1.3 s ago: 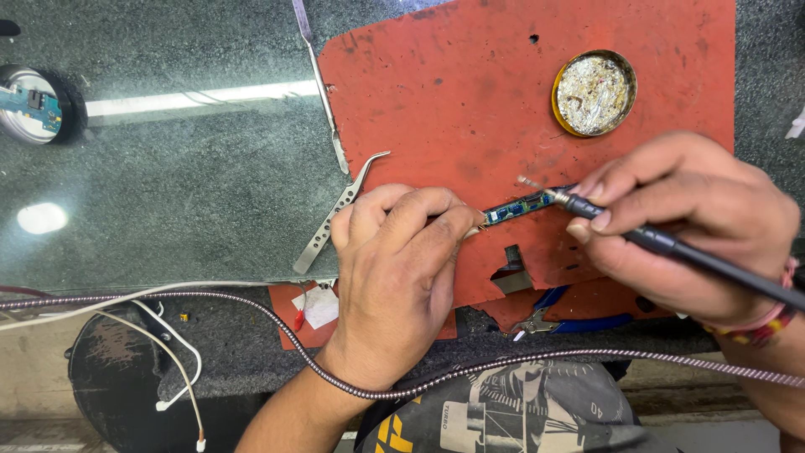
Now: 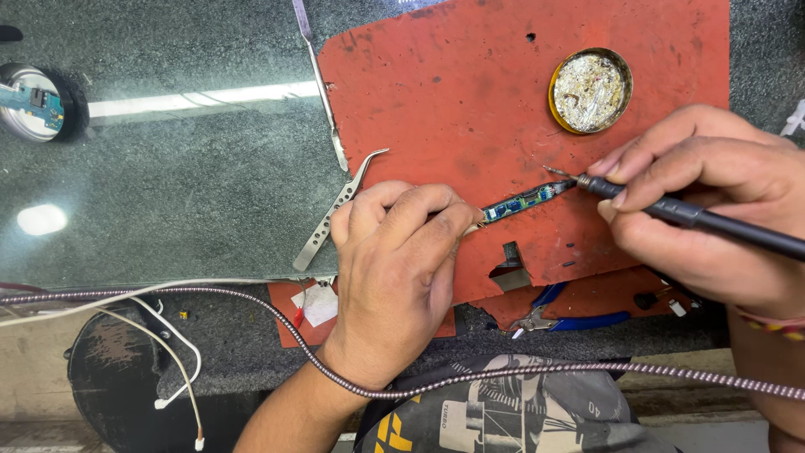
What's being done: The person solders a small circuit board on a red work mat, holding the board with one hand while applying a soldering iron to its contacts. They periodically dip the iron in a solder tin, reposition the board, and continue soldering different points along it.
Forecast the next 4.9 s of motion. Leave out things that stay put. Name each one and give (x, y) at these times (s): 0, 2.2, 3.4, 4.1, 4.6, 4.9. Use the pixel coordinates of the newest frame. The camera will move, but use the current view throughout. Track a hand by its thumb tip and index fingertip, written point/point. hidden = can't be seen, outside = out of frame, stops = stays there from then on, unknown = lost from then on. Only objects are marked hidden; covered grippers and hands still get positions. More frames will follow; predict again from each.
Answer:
black soldering iron: (679, 213) (629, 245) stops
right hand: (609, 207)/(629, 202) (553, 250)/(582, 243) stops

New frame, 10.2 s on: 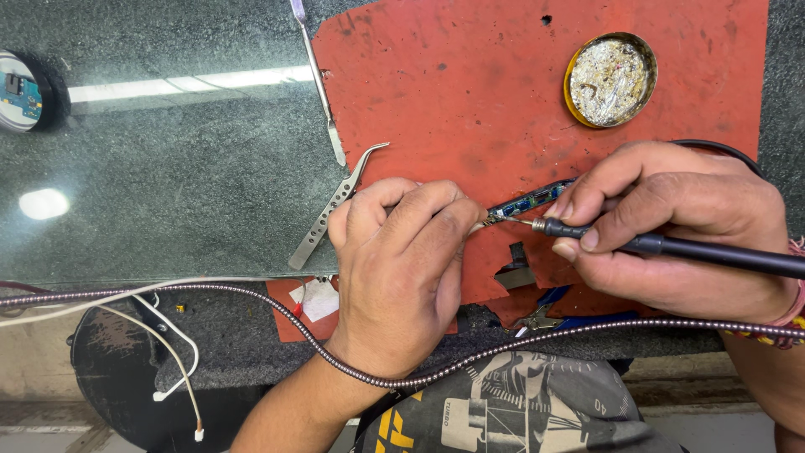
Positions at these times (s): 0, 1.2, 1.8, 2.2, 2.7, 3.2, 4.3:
black soldering iron: (646, 244) (648, 245) (645, 247) (666, 239) (678, 227) (661, 215) (658, 208)
right hand: (564, 249)/(598, 244) (560, 249)/(596, 244) (558, 249)/(594, 246) (581, 243)/(617, 243) (614, 220)/(611, 196) (590, 209)/(595, 189) (588, 198)/(586, 178)

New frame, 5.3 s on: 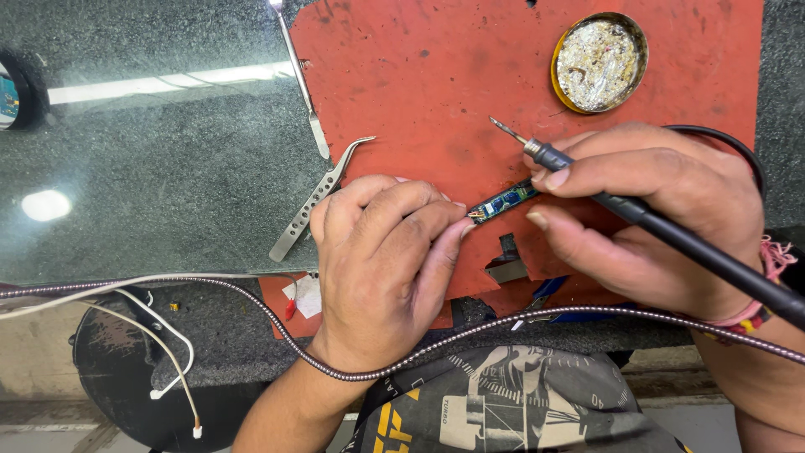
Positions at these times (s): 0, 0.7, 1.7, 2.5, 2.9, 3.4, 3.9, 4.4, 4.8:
black soldering iron: (629, 208) (602, 222) (593, 228) (595, 226) (595, 225) (599, 229) (587, 227) stops
left hand: (464, 232)/(457, 212) (470, 236)/(463, 217) (470, 233)/(465, 211) (469, 232)/(465, 210) (465, 230)/(459, 211) (462, 230)/(458, 216) (461, 230)/(456, 216) (456, 233)/(454, 217) (450, 222)/(451, 202)
right hand: (532, 214)/(557, 173) (497, 229)/(534, 173) (495, 211)/(527, 173) (493, 217)/(525, 175) (496, 212)/(527, 177) (502, 215)/(529, 177) (514, 220)/(536, 177) (519, 213)/(534, 180) (530, 209)/(534, 184)

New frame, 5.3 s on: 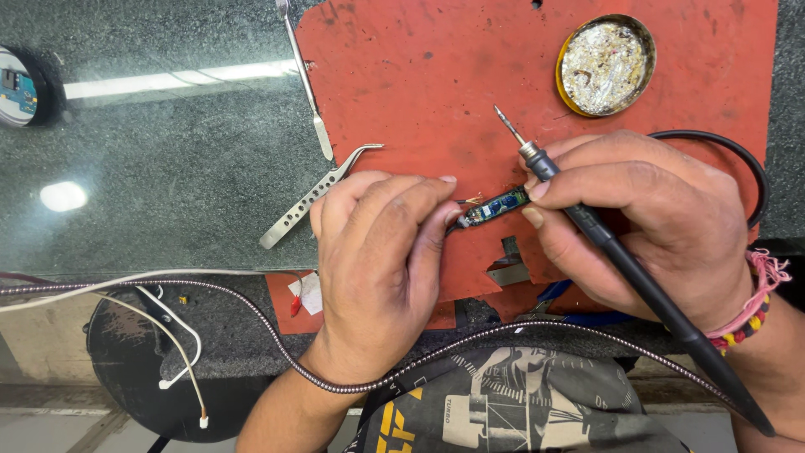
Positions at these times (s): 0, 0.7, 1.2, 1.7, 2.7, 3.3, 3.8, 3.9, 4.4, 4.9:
black soldering iron: (595, 228) (598, 232) (598, 233) (606, 236) (606, 232) (603, 230) (611, 230) (615, 230) (633, 222) (673, 266)
narrow circuit board in black casing with cable: (496, 208) (503, 209) (503, 209) (506, 212) (503, 212) (502, 213) (509, 209) (509, 210) (514, 208) (520, 205)
left hand: (455, 212)/(447, 186) (454, 249)/(468, 215) (478, 249)/(467, 227) (467, 261)/(468, 239) (469, 250)/(463, 232) (468, 250)/(458, 228) (486, 259)/(470, 234) (482, 259)/(472, 238) (482, 259)/(469, 241) (479, 248)/(470, 229)
right hand: (541, 209)/(545, 186) (545, 212)/(548, 185) (541, 213)/(551, 184) (543, 211)/(559, 182) (537, 206)/(550, 176) (541, 208)/(553, 178) (541, 207)/(560, 181) (542, 209)/(561, 182) (565, 209)/(578, 177) (688, 299)/(624, 251)

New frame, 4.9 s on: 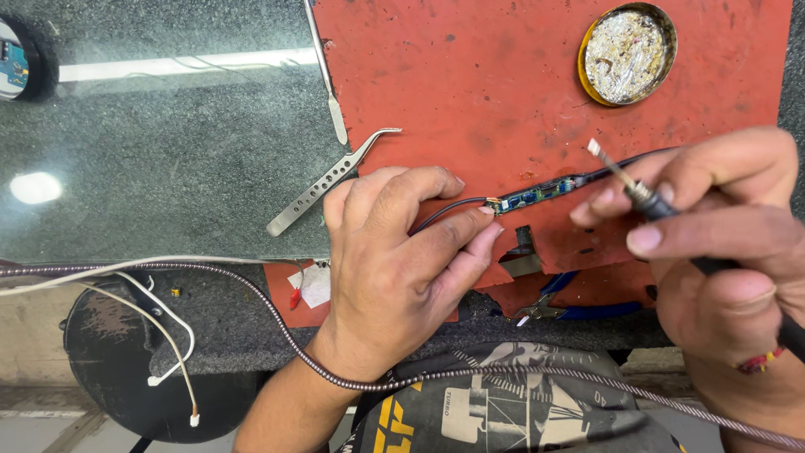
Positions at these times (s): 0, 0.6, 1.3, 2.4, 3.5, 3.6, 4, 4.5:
black soldering iron: (698, 252) (634, 303) (628, 298) (630, 291) stops
right hand: (719, 283)/(644, 239) (553, 278)/(573, 265) (548, 279)/(561, 266) stops

